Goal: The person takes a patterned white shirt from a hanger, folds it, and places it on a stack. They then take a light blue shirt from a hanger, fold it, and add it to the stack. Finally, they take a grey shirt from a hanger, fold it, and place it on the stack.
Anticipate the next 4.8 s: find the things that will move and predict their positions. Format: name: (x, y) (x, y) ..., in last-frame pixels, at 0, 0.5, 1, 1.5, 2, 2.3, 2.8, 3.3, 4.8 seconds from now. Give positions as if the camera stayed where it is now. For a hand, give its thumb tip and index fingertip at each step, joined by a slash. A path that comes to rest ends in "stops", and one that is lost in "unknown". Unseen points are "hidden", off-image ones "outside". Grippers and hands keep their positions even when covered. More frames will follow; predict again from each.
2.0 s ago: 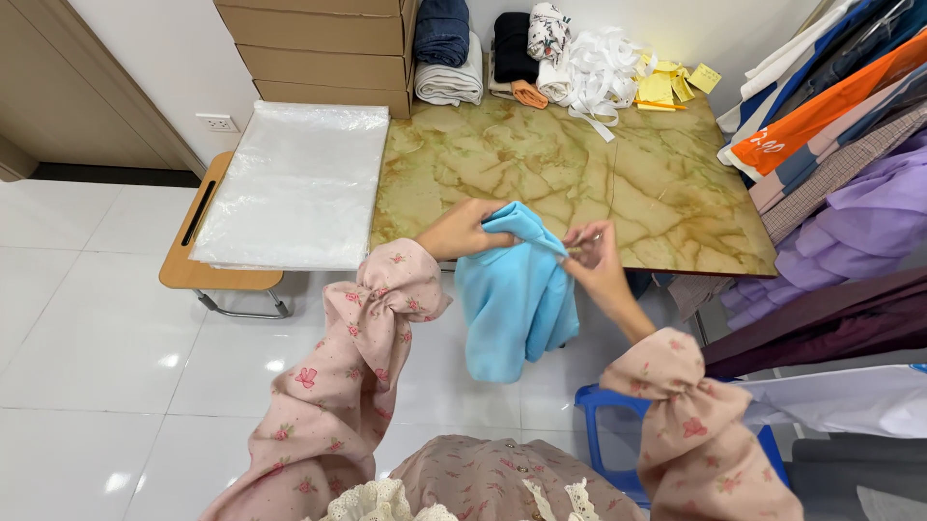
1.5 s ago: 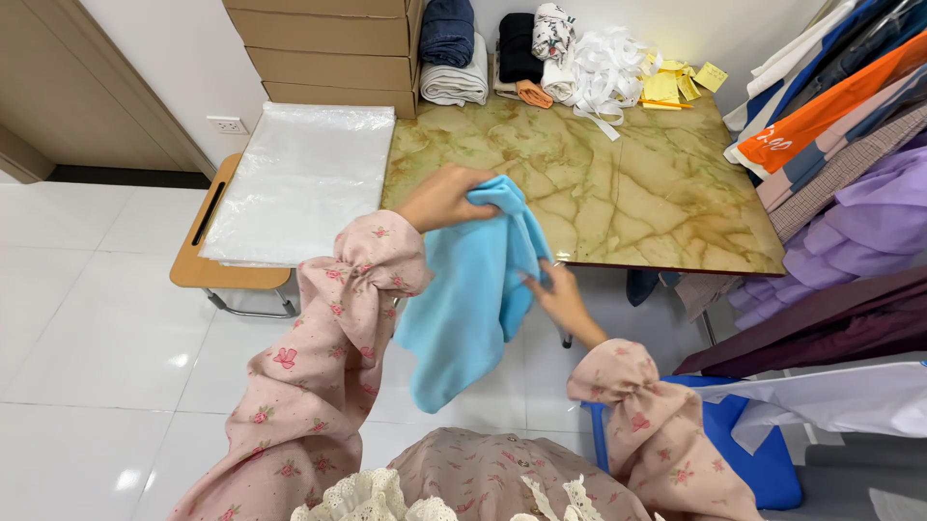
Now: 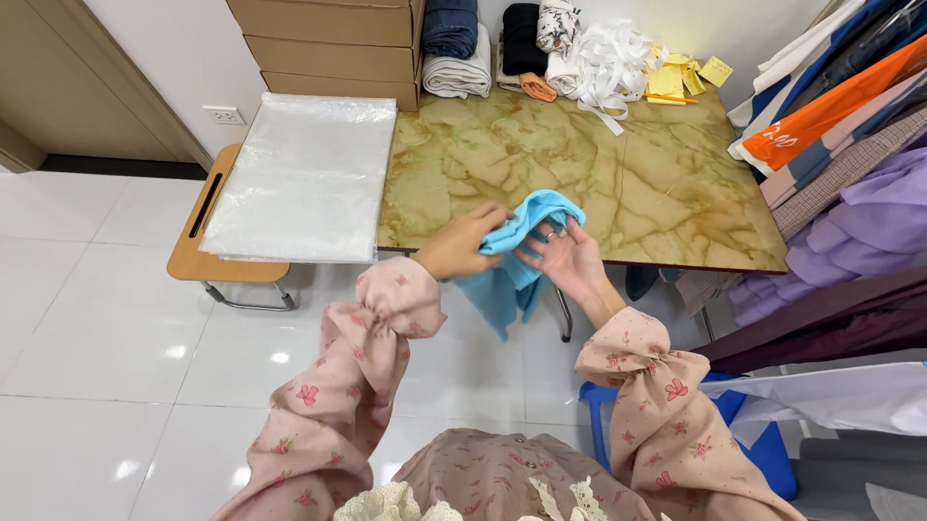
light blue shirt: (519, 253) (510, 238) (525, 246) (537, 254) (520, 253) (509, 242) (513, 239) (531, 245) (564, 229)
left hand: (502, 261)/(506, 234) (469, 202)/(464, 178) (474, 203)/(449, 222) (475, 202)/(518, 226) (475, 212)/(486, 214) (468, 213)/(471, 210) (483, 217)/(480, 204) (480, 187)/(483, 192) (531, 185)/(520, 181)
right hand: (568, 216)/(546, 212) (577, 208)/(568, 207) (568, 222)/(558, 215) (606, 237)/(591, 228) (609, 242)/(597, 239) (643, 258)/(566, 251) (569, 231)/(574, 214) (591, 227)/(592, 215) (653, 188)/(633, 190)

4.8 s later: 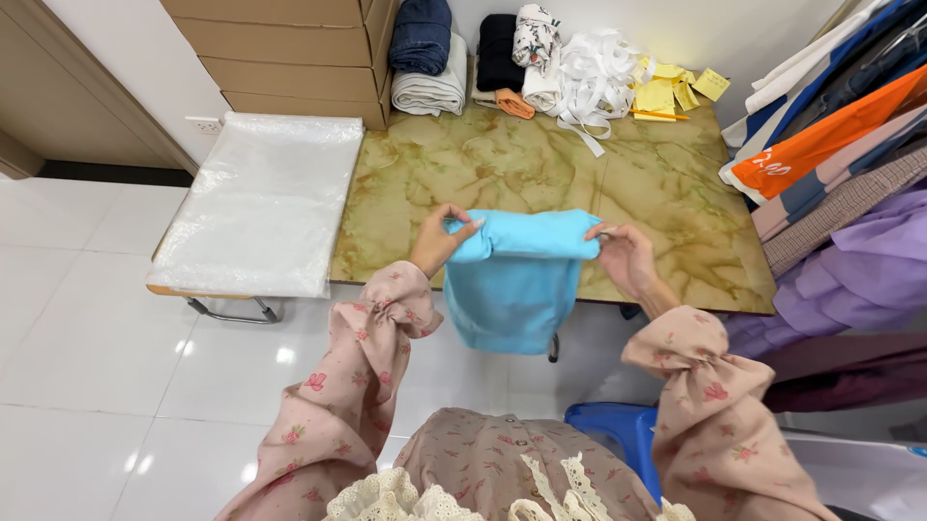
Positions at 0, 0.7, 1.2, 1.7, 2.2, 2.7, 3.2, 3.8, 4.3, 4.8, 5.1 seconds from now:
light blue shirt: (516, 272) (506, 240) (519, 201) (519, 210) (522, 198) (521, 202) (520, 201) (519, 220) (518, 241) (510, 257) (500, 252)
left hand: (481, 225)/(470, 219) (469, 202)/(479, 164) (482, 126)/(500, 108) (496, 163)/(478, 139) (501, 131)/(493, 129) (520, 140)/(520, 111) (497, 160)/(511, 145) (500, 188)/(505, 180) (489, 223)/(489, 210) (477, 267)/(487, 248) (479, 258)/(487, 238)
right hand: (610, 231)/(588, 233) (552, 210)/(567, 181) (568, 141)/(578, 118) (562, 163)/(588, 135) (567, 134)/(585, 109) (573, 165)/(576, 143) (556, 169)/(559, 129) (549, 223)/(552, 192) (546, 228)/(544, 202) (548, 255)/(549, 232) (523, 266)/(517, 234)

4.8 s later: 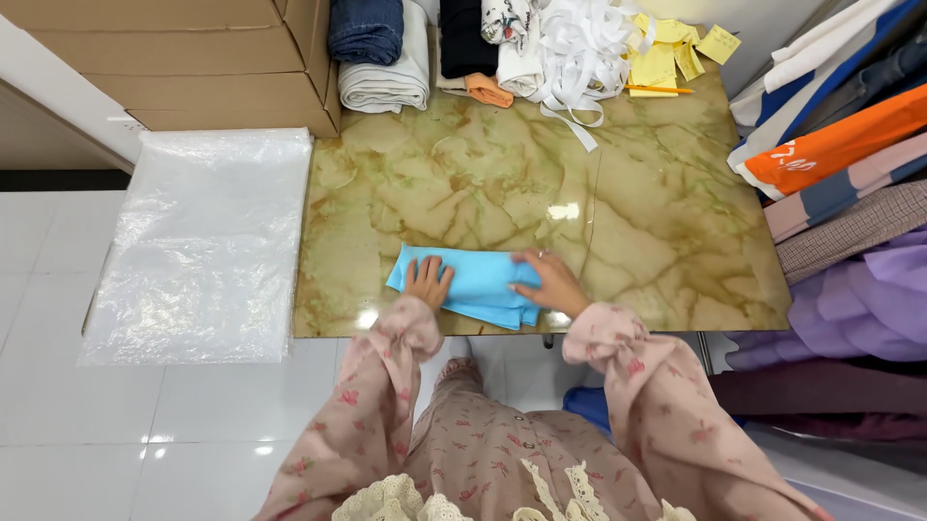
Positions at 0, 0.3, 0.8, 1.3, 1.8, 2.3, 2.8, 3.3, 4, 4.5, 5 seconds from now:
light blue shirt: (472, 285) (461, 280) (460, 201) (452, 104) outside outside (491, 14) outside outside stops
left hand: (440, 289)/(447, 271) (437, 288)/(444, 267) (409, 177)/(444, 184) (459, 87)/(439, 106) outside outside (512, 8)/(502, 8) (496, 66)/(495, 3) (484, 51)/(478, 3) (430, 105)/(434, 104) (413, 98)/(419, 98)
right hand: (512, 288)/(511, 260) (486, 297)/(479, 255) (464, 213)/(473, 174) (449, 100)/(470, 66) (459, 11)/outside outside (505, 24)/(505, 8) (517, 54)/(537, 26) (510, 77)/(515, 52) (468, 99)/(485, 72) (469, 110)/(479, 88)

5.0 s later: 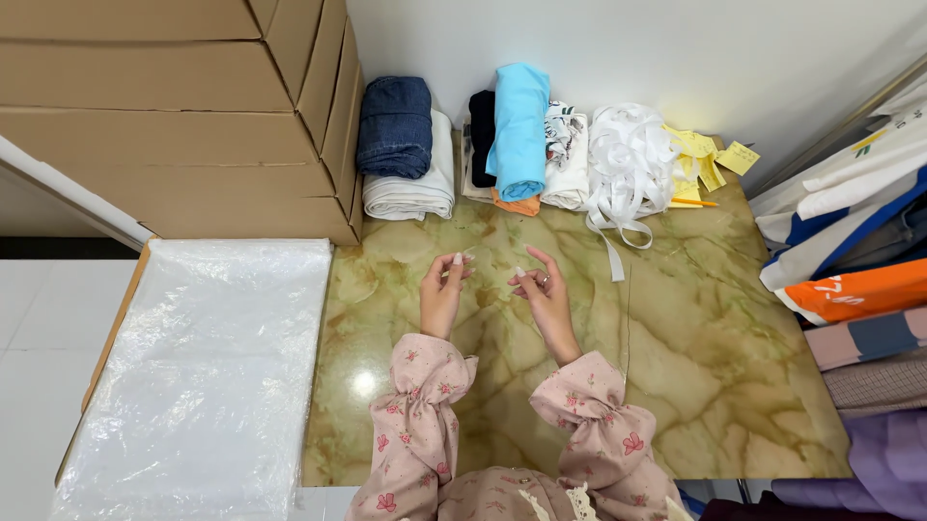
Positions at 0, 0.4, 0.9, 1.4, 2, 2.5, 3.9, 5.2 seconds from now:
left hand: (459, 258)/(465, 255) (472, 261)/(479, 258) (474, 263)/(482, 262) (473, 261)/(481, 259) (453, 267)/(463, 265) (402, 279)/(412, 275) (718, 481)/(715, 497) outside
right hand: (520, 273)/(529, 247) (525, 281)/(523, 263) (532, 285)/(529, 272) (574, 285)/(593, 264) (520, 277)/(538, 237) (440, 298)/(434, 274) outside outside

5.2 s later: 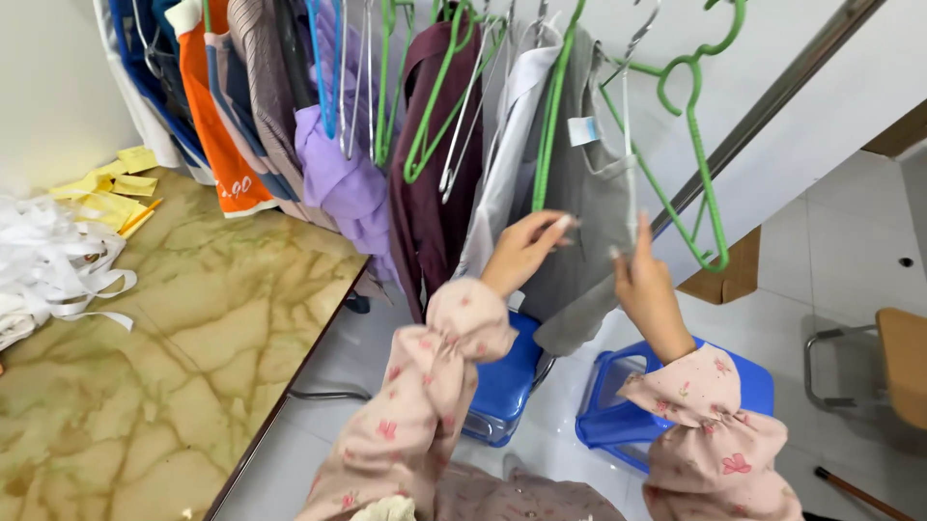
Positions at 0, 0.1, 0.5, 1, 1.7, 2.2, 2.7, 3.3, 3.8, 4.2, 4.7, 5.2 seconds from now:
grey shirt: (587, 232) (587, 248) (598, 262) (590, 304) (505, 375) outside outside outside outside outside outside outside
left hand: (566, 221)/(573, 219) (601, 214)/(599, 179) (645, 225)/(607, 215) (626, 261)/(597, 272) (438, 352)/(421, 357) outside outside outside outside outside outside outside
right hand: (615, 264)/(641, 215) (606, 271)/(611, 255) (612, 284)/(626, 294) (598, 311)/(615, 315) (515, 348)/(509, 357) outside outside outside outside (290, 495)/(278, 501) outside/(320, 512) outside

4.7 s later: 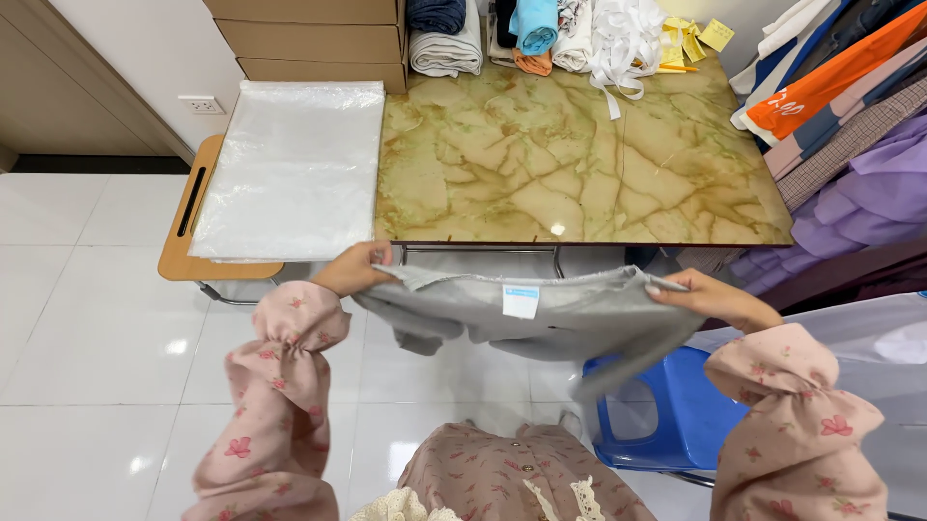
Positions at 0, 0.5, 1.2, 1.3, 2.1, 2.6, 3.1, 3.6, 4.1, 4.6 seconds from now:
grey shirt: (536, 316) (522, 297) (532, 312) (531, 324) (482, 274) (479, 274) (497, 265) (526, 244) (530, 243) (518, 243)
left hand: (403, 283)/(383, 267) (496, 234)/(503, 254) (540, 260)/(523, 205) (544, 281)/(533, 212) (519, 216)/(507, 213) (438, 212)/(426, 203) (497, 227)/(484, 233) (478, 263)/(482, 249) (477, 227)/(509, 242) (468, 206)/(476, 207)
right hand: (645, 293)/(683, 295) (557, 246)/(549, 258) (542, 282)/(532, 263) (543, 288)/(522, 263) (528, 279)/(527, 269) (543, 237)/(557, 244) (565, 239)/(542, 236) (584, 224)/(575, 213) (599, 232)/(594, 215) (616, 230)/(574, 212)

